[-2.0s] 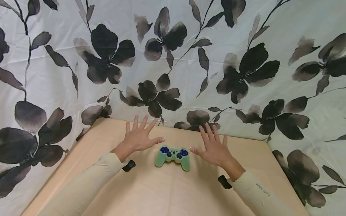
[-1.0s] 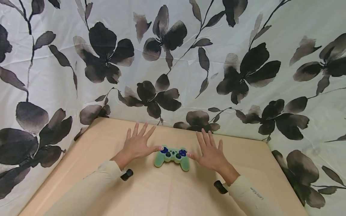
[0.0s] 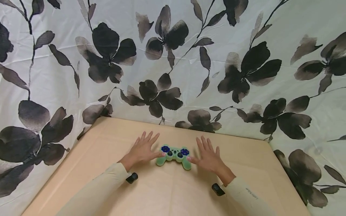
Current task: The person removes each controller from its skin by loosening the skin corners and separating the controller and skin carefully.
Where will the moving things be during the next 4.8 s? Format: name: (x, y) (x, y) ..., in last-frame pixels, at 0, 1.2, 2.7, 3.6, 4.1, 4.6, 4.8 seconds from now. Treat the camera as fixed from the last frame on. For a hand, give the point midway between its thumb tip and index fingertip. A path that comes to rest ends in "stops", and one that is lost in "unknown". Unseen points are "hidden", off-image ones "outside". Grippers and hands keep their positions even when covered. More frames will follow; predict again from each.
blue game controller with green silicone skin: (175, 155) (174, 154) (176, 151) (177, 147) (179, 147) stops
left hand: (166, 144) (168, 148) (171, 146) (173, 142) stops

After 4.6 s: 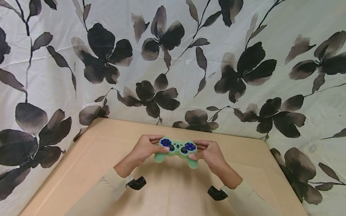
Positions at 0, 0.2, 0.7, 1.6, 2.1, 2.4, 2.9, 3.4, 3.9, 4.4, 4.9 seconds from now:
blue game controller with green silicone skin: (177, 149) (177, 149) (178, 147) (181, 138) (183, 134) (184, 133) (184, 132) stops
left hand: (171, 143) (171, 143) (172, 140) (175, 132) (176, 129) (176, 128) stops
right hand: (194, 148) (194, 148) (196, 145) (199, 138) (201, 135) (202, 134) (201, 132) (203, 130) (204, 132) stops

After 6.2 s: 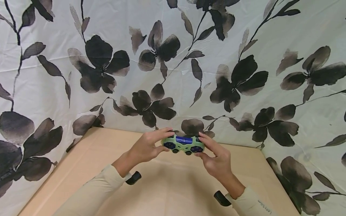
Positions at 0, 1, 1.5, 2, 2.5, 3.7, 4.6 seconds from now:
right hand: (201, 147) (201, 147) (201, 149) (199, 143) (199, 144) (197, 147) (188, 148)

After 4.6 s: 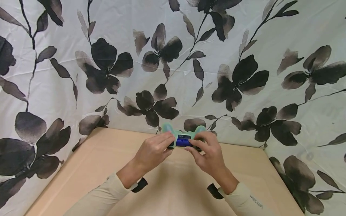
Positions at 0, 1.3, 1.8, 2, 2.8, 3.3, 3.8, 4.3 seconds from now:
blue game controller with green silicone skin: (184, 139) (183, 144) (184, 145) (184, 145) (184, 146) stops
left hand: (177, 143) (177, 146) (177, 148) (176, 148) stops
right hand: (190, 145) (196, 152) (199, 153) (202, 152) (203, 151) (201, 155) (201, 154) (204, 155)

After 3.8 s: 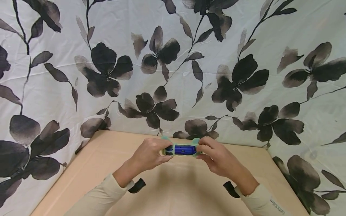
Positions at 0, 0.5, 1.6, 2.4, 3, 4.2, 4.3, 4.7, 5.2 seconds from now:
blue game controller with green silicone skin: (183, 149) (184, 149) (185, 152) (185, 154) (188, 155) (185, 156) (183, 156) (183, 158) (181, 164)
left hand: (175, 153) (176, 153) (177, 154) (179, 155) (186, 156) (182, 153) (180, 153) (178, 156) (176, 165)
right hand: (200, 155) (203, 156) (208, 158) (197, 157) (200, 155) (196, 156) (195, 156) (194, 157) (192, 163)

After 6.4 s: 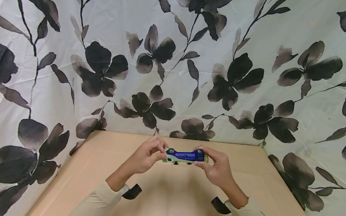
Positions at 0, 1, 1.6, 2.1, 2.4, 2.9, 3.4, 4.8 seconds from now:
blue game controller with green silicone skin: (185, 156) (187, 154) (188, 155) (181, 156) (178, 154) (177, 153) (177, 151) (178, 149)
left hand: (169, 158) (174, 157) (164, 155) (169, 151) (171, 153) (169, 150) (170, 148) (169, 145)
right hand: (197, 157) (200, 156) (204, 156) (197, 154) (198, 150) (205, 150) (210, 154) (197, 148)

